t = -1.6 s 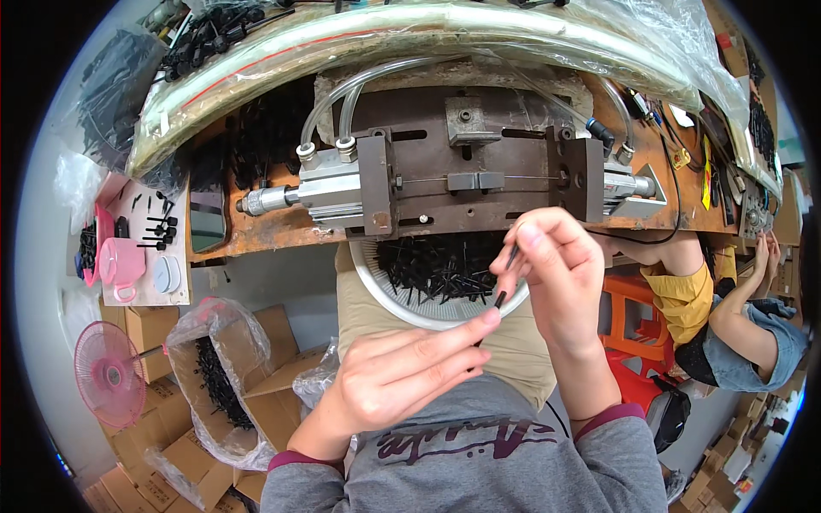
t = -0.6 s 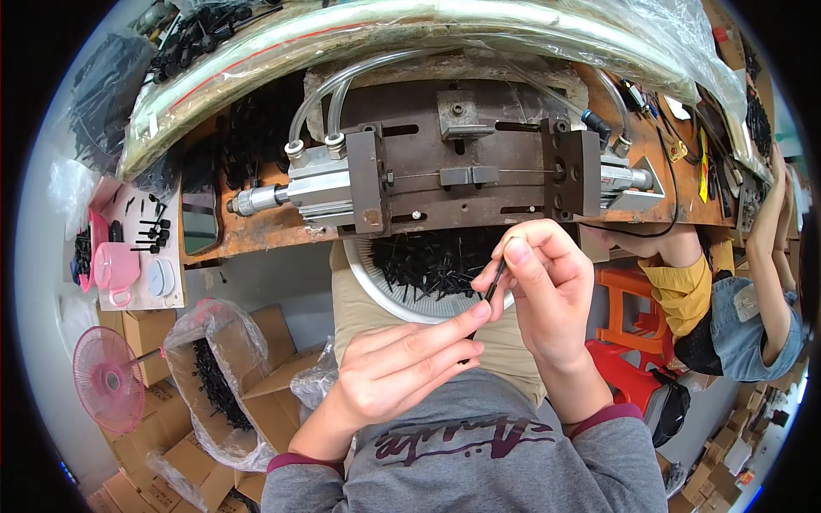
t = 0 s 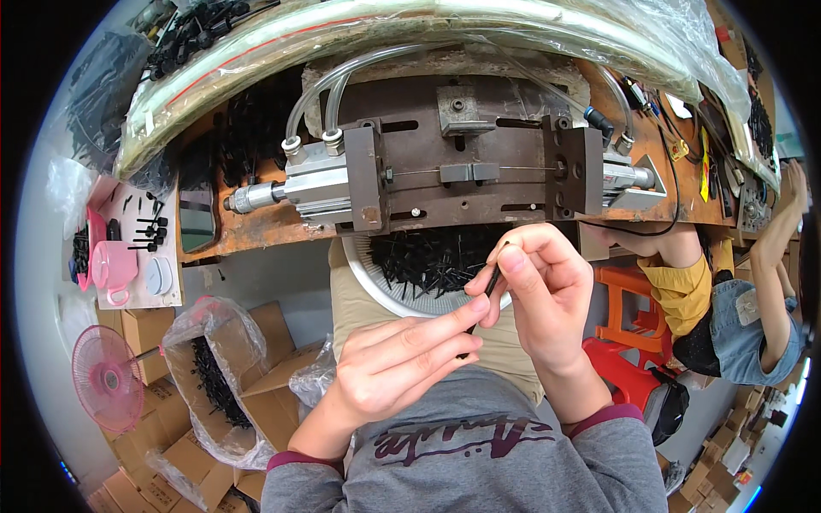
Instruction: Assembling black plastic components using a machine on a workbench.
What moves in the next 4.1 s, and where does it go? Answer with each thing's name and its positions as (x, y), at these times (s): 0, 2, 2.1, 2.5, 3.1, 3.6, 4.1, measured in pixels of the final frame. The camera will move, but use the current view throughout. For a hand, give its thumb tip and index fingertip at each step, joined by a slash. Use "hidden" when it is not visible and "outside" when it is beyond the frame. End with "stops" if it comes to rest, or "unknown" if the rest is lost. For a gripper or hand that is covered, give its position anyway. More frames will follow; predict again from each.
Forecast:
black plastic stem with cap: (486, 295) (484, 240) (487, 255) hidden hidden hidden hidden
bunch of black plastic stems: hidden outside outside outside outside (506, 251) (506, 266)
left hand: (470, 360)/(467, 336) (479, 289)/(477, 270) (480, 308)/(479, 287) (466, 335)/(466, 308) (480, 344)/(487, 303) (457, 273)/(438, 216) (466, 285)/(479, 245)
right hand: (505, 254)/(494, 253) outside outside outside outside (503, 233)/(488, 182) (498, 264)/(494, 225)

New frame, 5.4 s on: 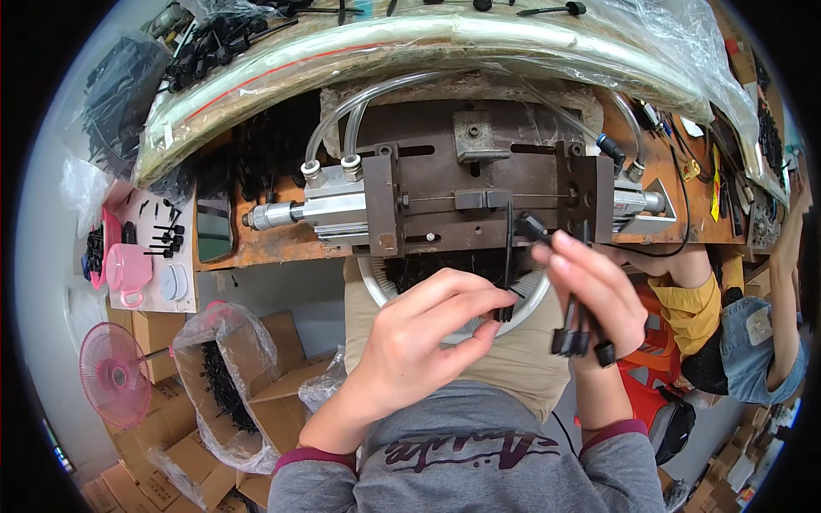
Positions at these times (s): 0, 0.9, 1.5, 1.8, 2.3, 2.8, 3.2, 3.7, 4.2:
bunch of black plastic stems: (573, 308) (611, 288) (598, 294) (643, 266) (631, 299) (600, 322) (556, 322) (590, 320) (591, 325)
black plastic stem with cap: (508, 263) (485, 210) (485, 219) hidden hidden hidden hidden hidden hidden
black plastic stem with cap: hidden (564, 245) (533, 310) (505, 297) (486, 210) (486, 210) (483, 260) hidden hidden
black plastic stem with cap: hidden hidden hidden hidden hidden hidden (540, 294) (490, 209) (485, 211)
left hand: (486, 322)/(504, 295) (472, 271)/(483, 246) (501, 345)/(522, 288) (494, 357)/(498, 318) (482, 270)/(485, 249) (490, 270)/(491, 242) (523, 347)/(537, 307) (482, 275)/(487, 252) (486, 269)/(489, 245)
right hand: (552, 283)/(554, 256) (581, 270)/(582, 248) (562, 301)/(552, 285) (634, 252)/(600, 235) (597, 268)/(599, 233) (563, 278)/(583, 265) (536, 291)/(539, 260) (555, 273)/(589, 275) (564, 269)/(580, 262)

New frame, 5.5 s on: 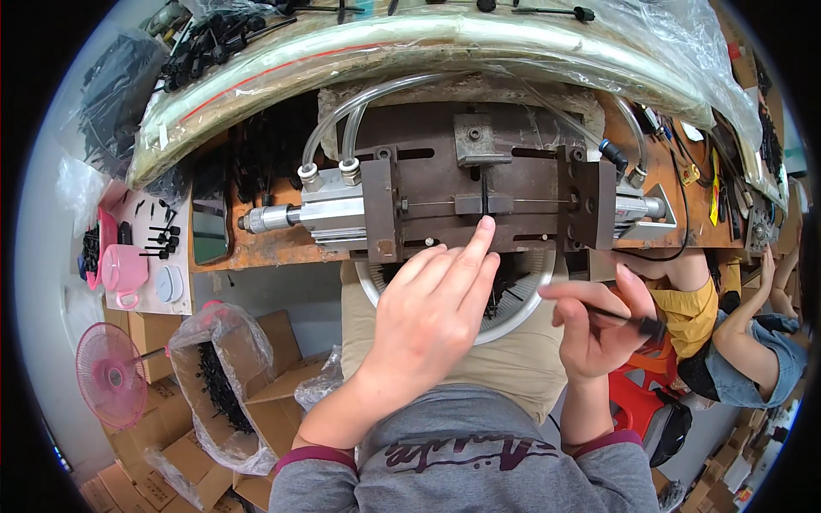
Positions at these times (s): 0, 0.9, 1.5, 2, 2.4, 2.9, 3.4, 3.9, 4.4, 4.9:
black plastic stem with cap: (618, 318) (547, 314) (532, 325) (526, 328) (532, 327) (533, 331) (525, 330) (522, 333) (520, 301) (484, 210)
left hand: (481, 285)/(489, 260) (493, 344)/(522, 291) (485, 385)/(507, 363) (487, 383)/(508, 362) (487, 386)/(503, 366) (491, 385)/(504, 362) (486, 380)/(498, 362) (485, 380)/(501, 358) (478, 361)/(497, 338) (470, 279)/(481, 247)
right hand: (548, 302)/(616, 263) (538, 325)/(535, 297) (570, 276)/(531, 273) (559, 274)/(530, 285) (585, 264)/(544, 277) (582, 267)/(537, 278) (572, 275)/(536, 281) (560, 282)/(527, 289) (526, 295)/(507, 295) (527, 290)/(518, 284)

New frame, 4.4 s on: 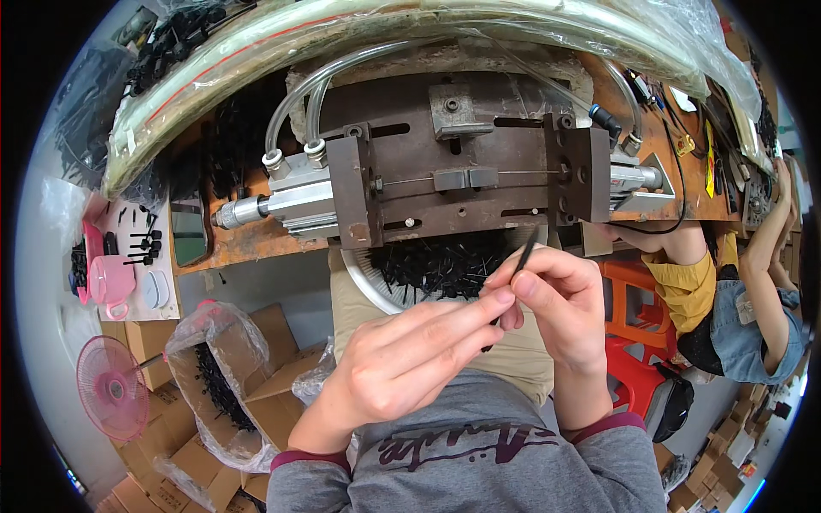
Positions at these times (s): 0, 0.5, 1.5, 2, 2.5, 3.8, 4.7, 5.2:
black plastic stem with cap: (512, 282) (467, 186) hidden hidden hidden hidden hidden hidden
black plastic stem with cap: hidden hidden hidden hidden hidden hidden (575, 77) (574, 196)
black plastic stem with cap: hidden hidden hidden hidden hidden hidden (639, 88) (635, 210)
left hand: (470, 348)/(488, 324) (458, 261)/(467, 225) outside outside (358, 472)/outside (386, 511)/outside (363, 280)/(402, 287) (266, 283)/(357, 326)
right hand: (517, 276)/(497, 276) (519, 270)/(509, 263) (524, 271)/(513, 261) (570, 182)/(558, 168) outside outside (530, 80)/(523, 51) (543, 204)/(560, 167)

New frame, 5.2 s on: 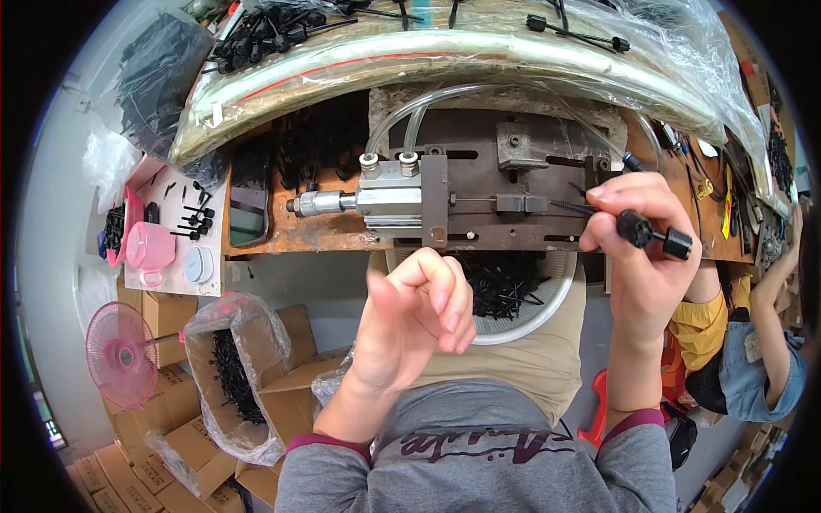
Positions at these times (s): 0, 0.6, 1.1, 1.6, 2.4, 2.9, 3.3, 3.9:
black plastic stem with cap: (609, 221) (593, 256) (567, 266) (525, 226) (520, 213) (520, 212) (521, 238) hidden
black plastic stem with cap: (652, 233) (634, 275) (576, 290) (577, 275) (572, 283) (558, 257) (547, 234) (520, 207)
left hand: (366, 258)/(429, 310) (463, 328)/(455, 322) (507, 346)/(475, 303) (521, 293)/(531, 261) (517, 270)/(520, 247) (515, 269)/(520, 246) (510, 308)/(518, 285) (521, 384)/(495, 356)
right hand: (586, 225)/(601, 199) (568, 264)/(587, 242) (562, 289)/(553, 267) (565, 270)/(559, 246) (540, 305)/(575, 278) (541, 304)/(554, 285) (542, 281)/(550, 261) (520, 268)/(523, 251)

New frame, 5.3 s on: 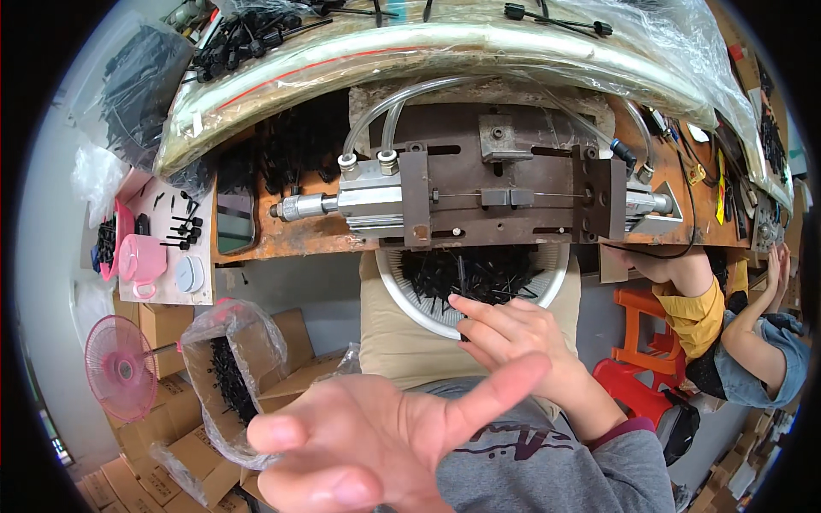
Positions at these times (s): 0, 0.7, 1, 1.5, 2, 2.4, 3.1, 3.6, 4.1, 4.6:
pair of black plastic stems: (558, 22) (558, 22) (558, 22) (558, 22) (558, 22) (561, 22) (555, 23) (560, 24) (558, 28) (569, 78)
left hand: (492, 353)/outside (487, 512)/outside (495, 392)/(421, 342) (456, 316)/(453, 296) (463, 317)/(451, 305) (464, 319)/(455, 317) (359, 274)/(351, 314) (290, 241)/(289, 287) (407, 292)/(406, 281) (477, 309)/(446, 235)
right hand: (477, 342)/(476, 330) (478, 345)/(479, 324) (489, 338)/(487, 313) (540, 279)/(550, 254) (590, 50)/(602, 25) (564, 25)/(573, 21) (567, 28)/(568, 27) (569, 29)/(570, 25) (592, 36)/(581, 28) (599, 88)/(586, 63)

